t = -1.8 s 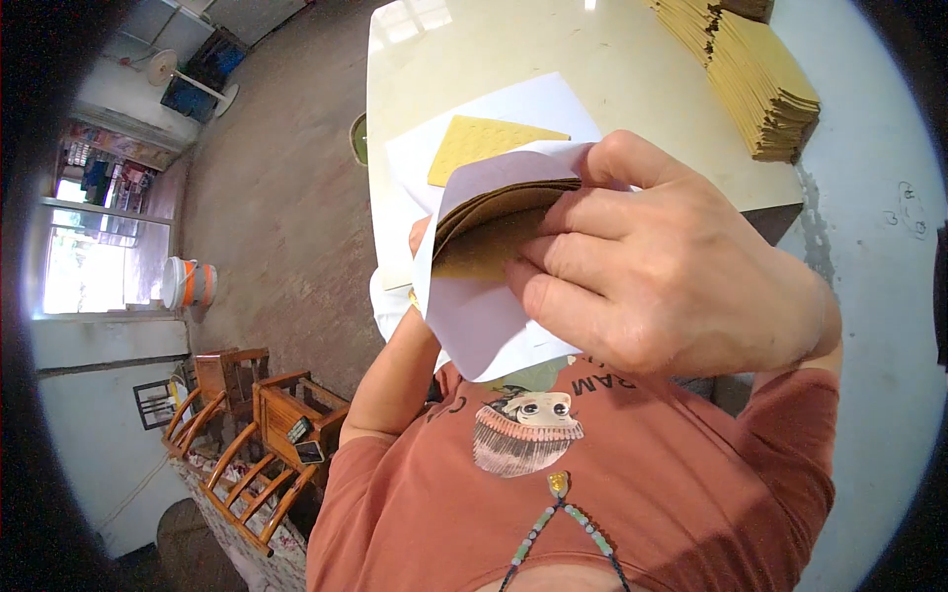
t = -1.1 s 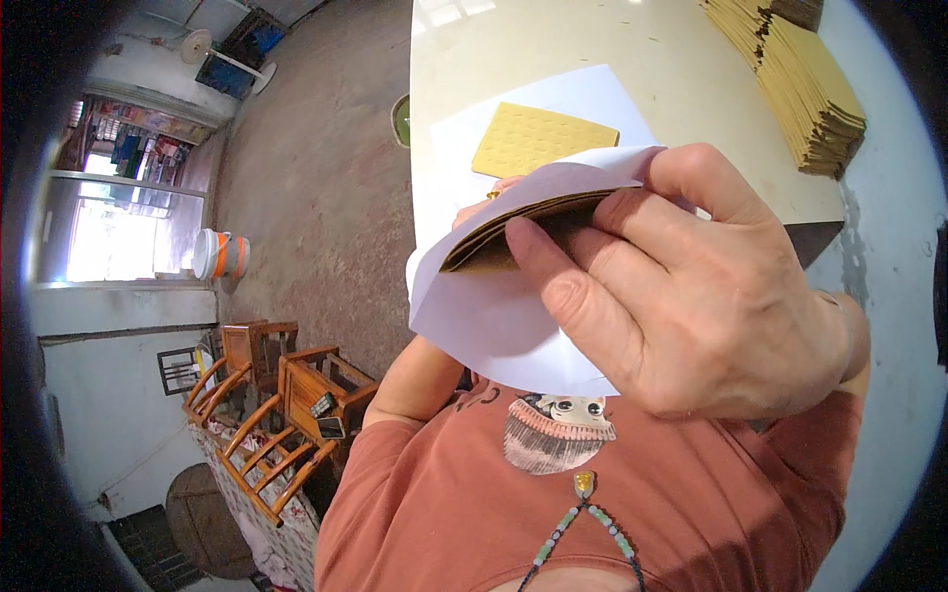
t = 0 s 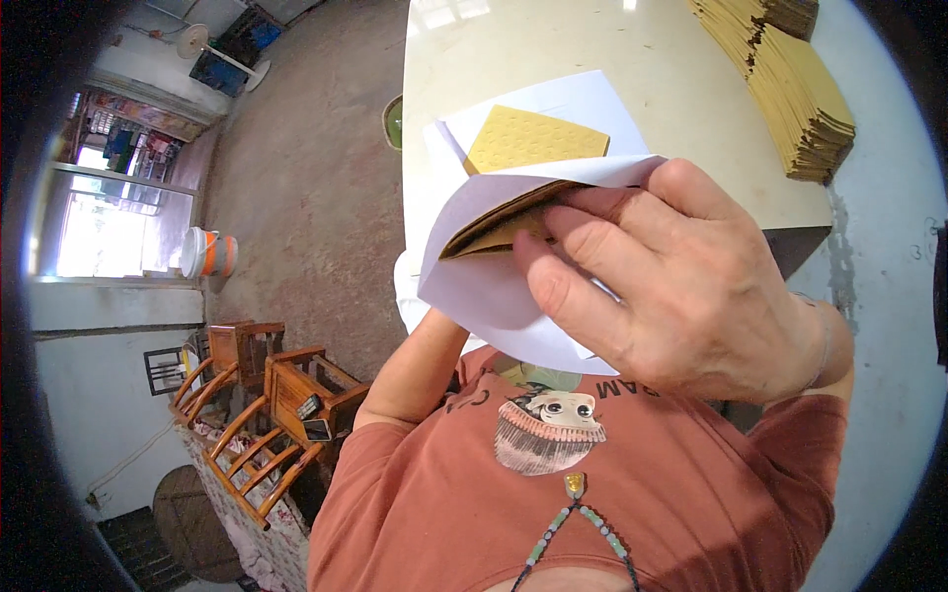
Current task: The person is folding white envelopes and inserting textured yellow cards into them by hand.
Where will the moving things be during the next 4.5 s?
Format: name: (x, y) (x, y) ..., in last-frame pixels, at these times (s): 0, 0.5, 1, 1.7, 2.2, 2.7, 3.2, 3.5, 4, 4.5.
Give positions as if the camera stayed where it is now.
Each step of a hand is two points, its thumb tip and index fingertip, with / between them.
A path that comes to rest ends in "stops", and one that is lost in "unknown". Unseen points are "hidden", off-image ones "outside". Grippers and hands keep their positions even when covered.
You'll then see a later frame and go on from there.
white printed envelope with red stamp: (511, 274) (545, 256) (559, 237) (579, 244) (567, 218) (556, 200) (555, 189) (563, 187) (543, 174) (548, 170)
bundle of textured yellow cards: (501, 221) (553, 244) (577, 217) (564, 221) (555, 223) (534, 199) (525, 194) (517, 197) (557, 162) (564, 170)
left hand: (554, 235)/(555, 220) (563, 236)/(556, 221) (551, 226)/(549, 213) (564, 233)/(563, 213) (548, 233)/(548, 217) (545, 227)/(543, 211) (549, 227)/(547, 218) (550, 227)/(546, 207) (536, 216)/(537, 213) (546, 223)/(545, 209)
right hand: (592, 291)/(571, 258) (638, 270)/(620, 245) (663, 231)/(641, 209) (663, 264)/(638, 245) (653, 232)/(628, 219) (617, 206)/(603, 176) (613, 173)/(598, 137) (622, 224)/(632, 210) (587, 244)/(582, 229) (572, 246)/(550, 223)

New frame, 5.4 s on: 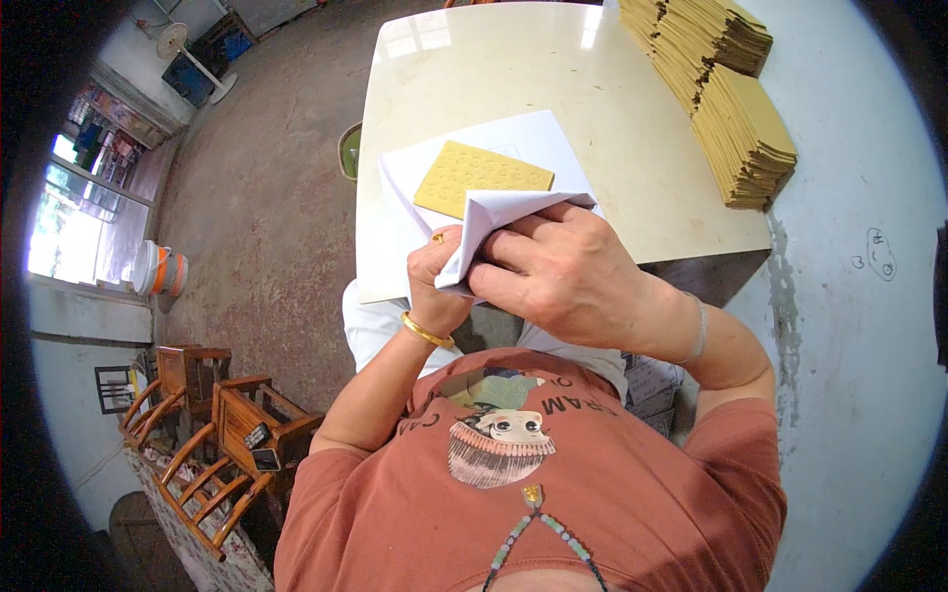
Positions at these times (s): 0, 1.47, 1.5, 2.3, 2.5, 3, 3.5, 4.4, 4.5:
white printed envelope with red stamp: (489, 219) (526, 258) (527, 257) (532, 274) (534, 270) (524, 265) (498, 269) (518, 141) (508, 127)
left hand: (489, 255)/(485, 246) (507, 268)/(512, 253) (508, 268)/(513, 255) (514, 286)/(521, 275) (509, 280)/(514, 268) (509, 279)/(511, 269) (473, 203)/(480, 203) (515, 248)/(518, 236) (528, 237)/(526, 216)
right hand: (505, 284)/(488, 272) (569, 235)/(544, 217) (565, 234)/(544, 215) (547, 250)/(543, 235) (580, 248)/(578, 242) (559, 236)/(552, 214) (531, 231)/(537, 225) (608, 158)/(594, 147) (598, 171)/(584, 155)

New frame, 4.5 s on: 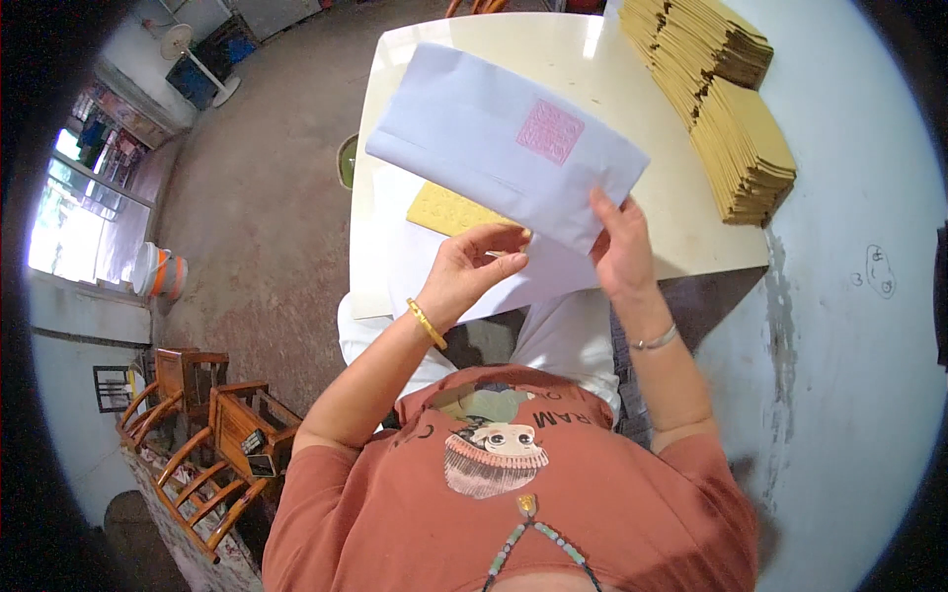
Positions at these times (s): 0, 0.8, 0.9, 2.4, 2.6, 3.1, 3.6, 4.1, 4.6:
white printed envelope with red stamp: (507, 145) (513, 210) (502, 206) (480, 275) (473, 276) (475, 268) (474, 262) (470, 242) (459, 220)
left hand: (523, 257)/(522, 235) (499, 262)/(501, 246) (485, 254)/(486, 242) (463, 262)/(469, 233) unknown
right hand: (595, 192)/(582, 175) (545, 241)/(541, 214) (579, 207)/(596, 159) (539, 313)/(539, 285) (534, 297)/(517, 270) (525, 304)/(507, 276) (526, 280)/(523, 270) (532, 254)/(521, 246) (492, 223)/(483, 201)

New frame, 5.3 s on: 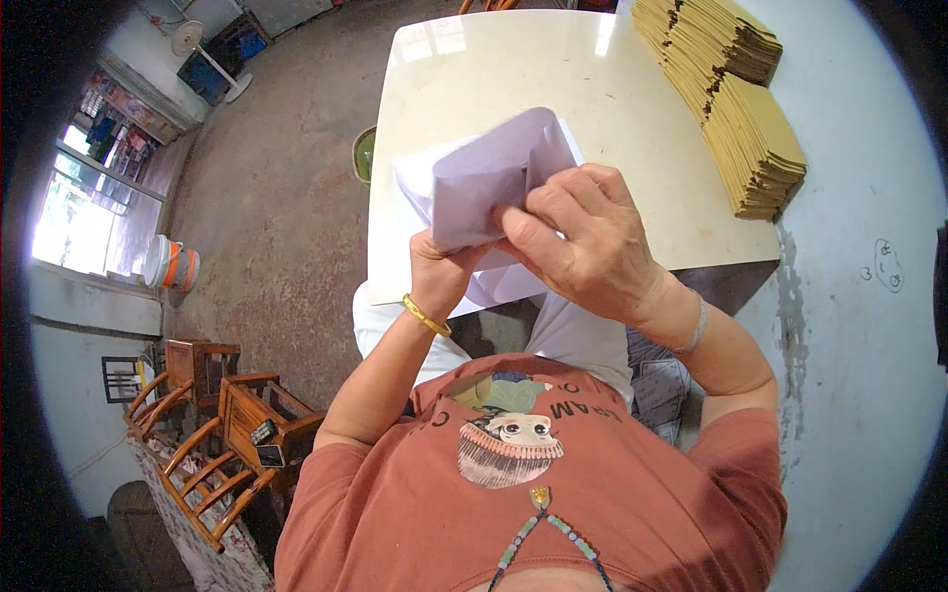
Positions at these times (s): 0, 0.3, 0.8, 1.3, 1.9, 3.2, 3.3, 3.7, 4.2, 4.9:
white printed envelope with red stamp: (492, 185) (495, 193) (498, 208) (507, 218) (528, 244) (532, 282) (533, 284) (527, 263) (536, 285) (529, 287)
left hand: (492, 238)/(491, 222) (485, 237)/(482, 221) (481, 247)/(487, 228) (490, 248)/(491, 234) (505, 259)/(511, 240) (520, 300)/(528, 281) (521, 301)/(529, 283) (506, 283)/(511, 266) (515, 299)/(520, 285) (487, 229)/(495, 231)
right hand: (523, 238)/(519, 219) (513, 254)/(511, 244) (513, 266)/(511, 260) (548, 245)/(534, 220) (575, 240)/(538, 223) (558, 260)/(551, 255) (568, 267)/(560, 261) (587, 212)/(563, 191) (574, 275)/(568, 264) (581, 250)/(571, 251)

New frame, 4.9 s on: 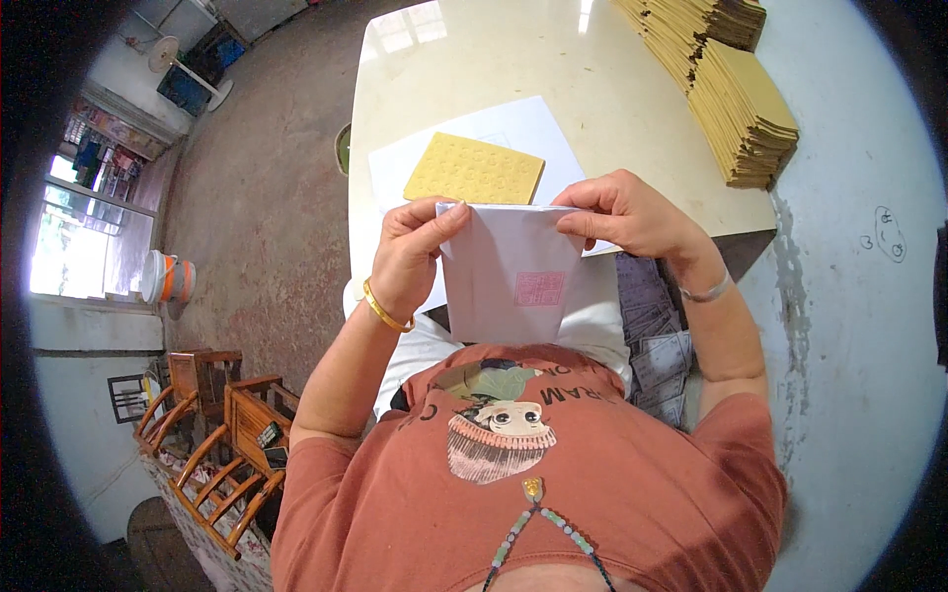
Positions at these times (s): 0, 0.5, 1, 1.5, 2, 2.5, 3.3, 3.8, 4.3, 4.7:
white printed envelope with red stamp: (507, 271) (490, 169) (490, 194) (495, 206) (491, 196) (554, 187) (661, 369) hidden hidden hidden
left hand: (459, 214)/(468, 216) (444, 187)/(464, 163) (469, 267)/(483, 249) unknown
right hand: (559, 229)/(549, 231) (579, 172)/(554, 146) (519, 207)/(503, 182) (472, 196)/(455, 161) (533, 189)/(541, 179) (569, 204)/(565, 200) (644, 393)/(647, 393) (574, 214)/(566, 199) (542, 183)/(541, 168) (531, 232)/(538, 201)

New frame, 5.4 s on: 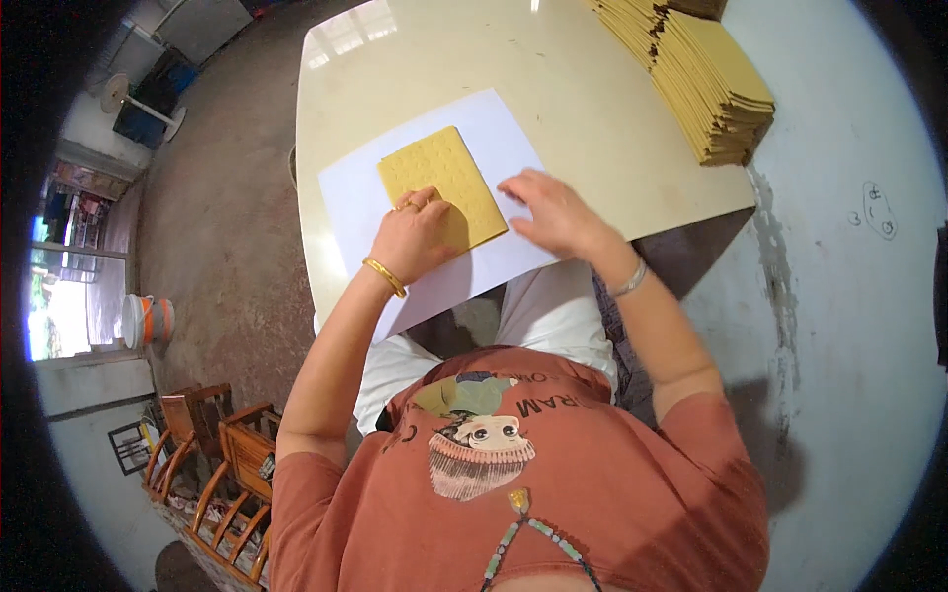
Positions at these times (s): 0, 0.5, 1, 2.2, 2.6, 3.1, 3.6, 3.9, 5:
stack of textured yellow cards: (443, 186) (443, 190) (449, 188) (451, 187) (448, 188) (409, 179) (405, 181) (404, 179) (412, 177)
left hand: (447, 246)/(448, 207) (443, 251)/(443, 202) (456, 245)/(451, 198) (458, 248)/(454, 201) (455, 248)/(450, 203) (451, 235)/(438, 202) (438, 227)/(439, 206) (438, 229)/(439, 205) (446, 225)/(446, 199)
right hand: (513, 215)/(506, 189) (538, 162)/(538, 160) (543, 156)/(540, 150) (508, 150)/(515, 132) (515, 180)/(526, 180) (464, 247)/(478, 233) (491, 298)/(471, 278) (462, 180)/(449, 152) (461, 163)/(468, 167)

